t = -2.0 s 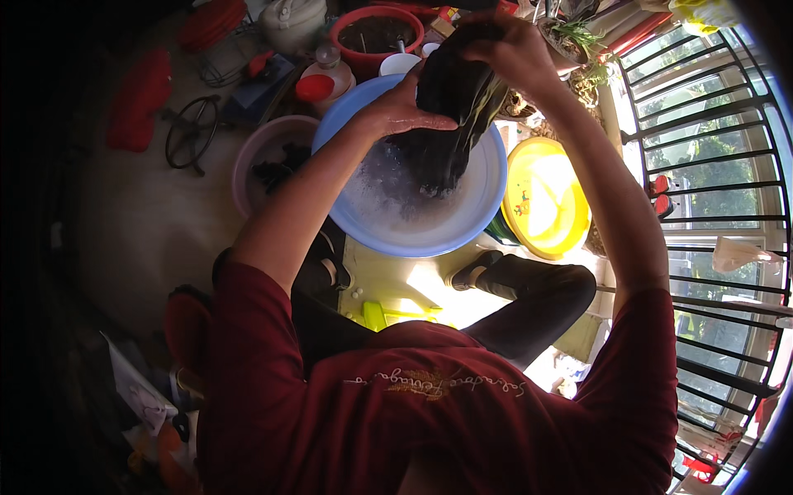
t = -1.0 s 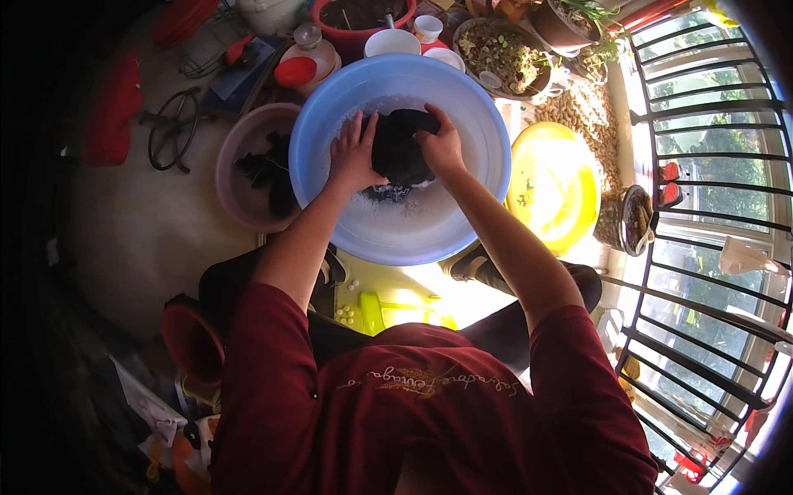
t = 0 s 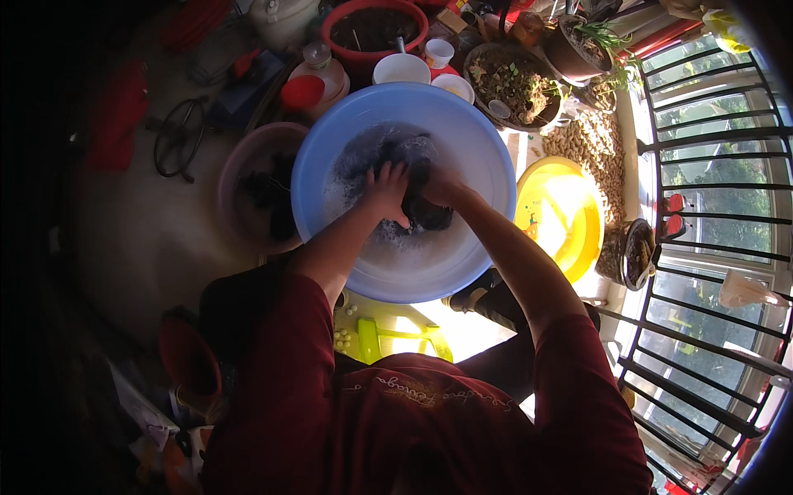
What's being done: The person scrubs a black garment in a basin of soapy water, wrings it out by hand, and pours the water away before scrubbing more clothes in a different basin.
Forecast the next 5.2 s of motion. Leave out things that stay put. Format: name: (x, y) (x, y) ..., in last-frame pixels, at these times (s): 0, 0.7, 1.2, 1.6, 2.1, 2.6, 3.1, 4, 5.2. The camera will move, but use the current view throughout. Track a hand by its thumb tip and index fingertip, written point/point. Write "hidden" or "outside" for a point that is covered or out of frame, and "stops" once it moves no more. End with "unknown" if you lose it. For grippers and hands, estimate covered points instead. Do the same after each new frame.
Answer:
black garment: (415, 188) (434, 173) (396, 188) (403, 196) (394, 185) (456, 175) (472, 122) (459, 145) (440, 133)
left hand: (400, 226)/(405, 170) (491, 124)/(473, 24) (418, 182)/(406, 128) (403, 234)/(415, 172) (414, 219)/(427, 174) (389, 180)/(387, 190) (412, 105)/(497, 151) (436, 85)/(453, 87) (424, 78)/(425, 77)
right hand: (425, 189)/(429, 170) outside (410, 139)/(416, 106) (427, 212)/(429, 172) (427, 204)/(434, 183) (481, 89)/(460, 88) (597, 97)/(512, 57) (516, 242)/(567, 160) (455, 230)/(515, 184)

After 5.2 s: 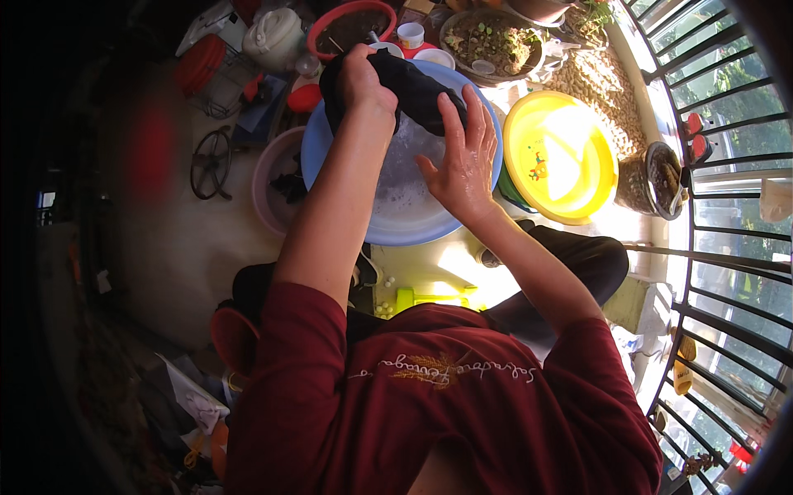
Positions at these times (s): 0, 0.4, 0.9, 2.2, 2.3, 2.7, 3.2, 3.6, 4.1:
black garment: (403, 87) (388, 93) (390, 91) (396, 72) (397, 85) (401, 86) (386, 95) (401, 130) (383, 171)
left hand: (372, 48)/(376, 48) (365, 49)/(379, 50) (368, 45)/(377, 46) (378, 45)/(389, 33) (389, 55)/(396, 44) (416, 86)/(420, 87) (389, 52)/(402, 59) (345, 43)/(387, 49) (361, 138)/(388, 140)
right hand: (427, 155)/(448, 92) (419, 136)/(409, 114) (417, 127)/(412, 107) (460, 59)/(463, 46) (458, 70)/(449, 67) (402, 109)/(382, 123) (405, 100)/(390, 112) (427, 100)/(369, 106) (396, 83)/(391, 92)

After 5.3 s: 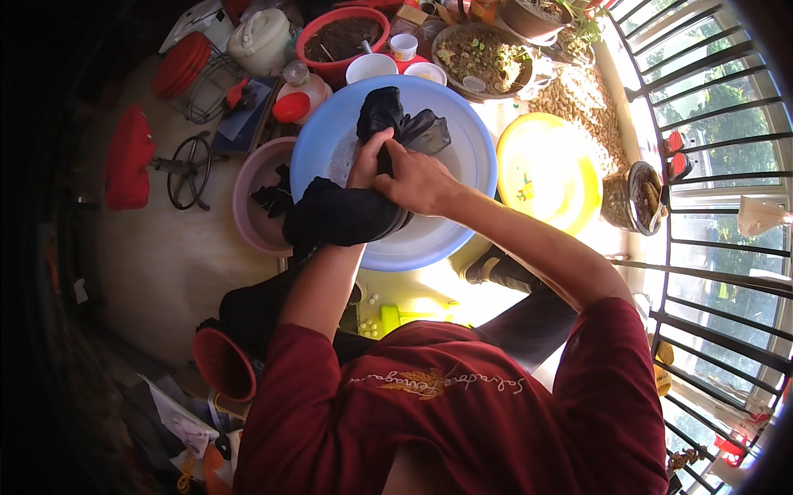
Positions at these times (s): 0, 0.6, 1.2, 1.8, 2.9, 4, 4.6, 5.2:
black garment: (365, 204) (390, 217) (371, 236) (397, 216) (374, 230) (372, 227) (366, 176) (403, 163)
left hand: (388, 131)/(395, 128) (408, 168)/(415, 152) (418, 199)/(409, 168) (416, 156)/(424, 143) (429, 196)/(410, 156) (423, 184)/(424, 162) (411, 225)/(423, 196) (403, 181)/(408, 166)
right hand: (380, 176)/(395, 158) (452, 117)/(408, 115) (398, 152)/(413, 153) (457, 115)/(408, 120) (400, 158)/(404, 146) (401, 129)/(409, 159) (388, 103)/(345, 144) (409, 113)/(401, 90)

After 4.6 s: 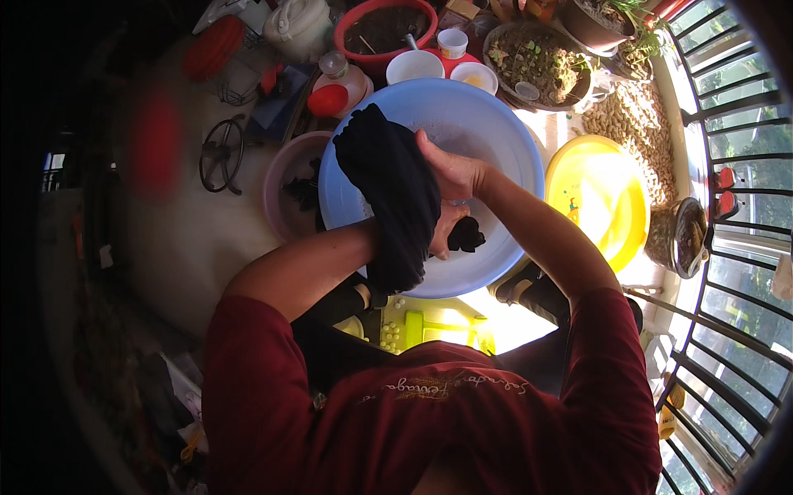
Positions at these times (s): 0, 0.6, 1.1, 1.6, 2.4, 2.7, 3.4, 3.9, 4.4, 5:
black garment: (399, 198) (439, 193) (439, 148) (471, 162) (464, 181) (453, 177) (408, 163) (464, 178) (454, 177) (452, 235)
left hand: (443, 252)/(459, 220) (440, 202)/(446, 184) (348, 113)/(341, 103) (426, 226)/(491, 184) (435, 170)/(452, 114) (452, 168)/(492, 159) (288, 133)/(298, 116) (457, 270)/(483, 246) (439, 252)/(476, 223) (414, 230)/(460, 150)
right hand: (426, 124)/(377, 159) (445, 161)/(438, 121) (557, 112)/(556, 110) (458, 98)/(468, 99) (508, 119)/(461, 100) (562, 112)/(501, 64) (497, 183)/(514, 167) (495, 90)/(490, 96) (468, 92)/(468, 98) (467, 79)/(420, 105)

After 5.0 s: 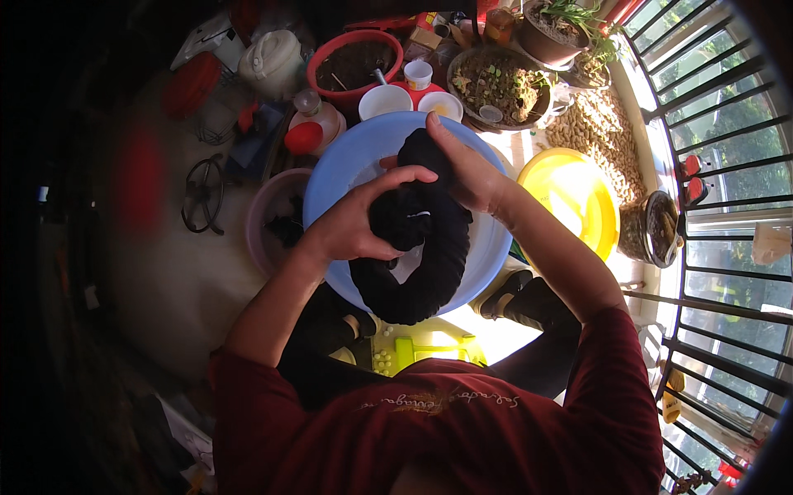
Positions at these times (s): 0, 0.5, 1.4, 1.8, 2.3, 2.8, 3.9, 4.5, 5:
black garment: (434, 254) (413, 221) (375, 217) (436, 203) (419, 227) (431, 235) (415, 192) (375, 218) (380, 210)
left hand: (399, 253)/(434, 177) (407, 238)/(431, 197) (248, 186)/(252, 160) (468, 287)/(478, 251) (484, 290)/(495, 271) (407, 258)/(452, 197) (422, 225)/(446, 192) (316, 131)/(302, 126) (323, 156)/(307, 118)
right hand: (435, 112)/(394, 139) (525, 136)/(466, 102) (492, 157)/(486, 161) (444, 139)/(448, 145) (389, 144)/(392, 146) (417, 137)/(420, 146) (545, 129)/(494, 82) (429, 338)/(401, 327) (477, 179)/(474, 187)

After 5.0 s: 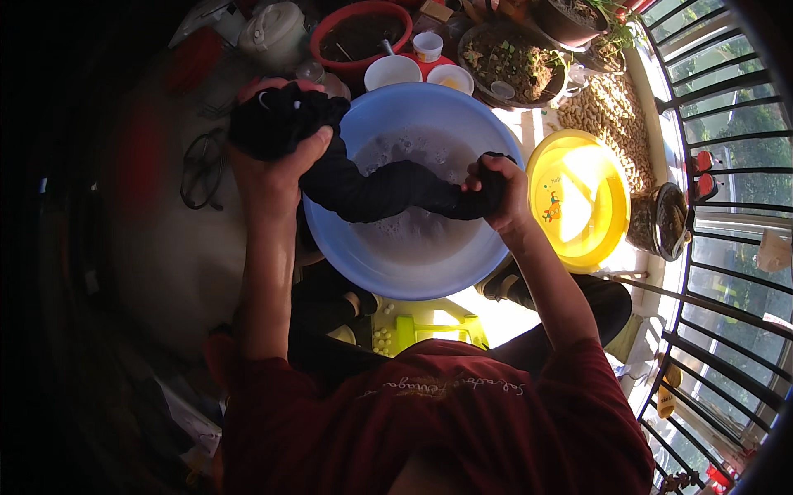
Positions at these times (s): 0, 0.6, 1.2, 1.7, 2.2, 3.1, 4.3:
black garment: (384, 188) (425, 180) (443, 167) (398, 218) (401, 209) (429, 205) (439, 164)
left hand: (321, 129)/(303, 88) (448, 259)/(459, 258) (417, 199)/(429, 176) (386, 167)/(390, 154) (338, 133)/(331, 122) (450, 302)/(455, 301) (411, 177)/(409, 146)
right hand: (488, 157)/(484, 165) (437, 119)/(439, 120) (475, 106)/(477, 112) (435, 390)/(402, 351) (432, 378)/(418, 351) (500, 138)/(487, 148) (515, 97)/(505, 106)

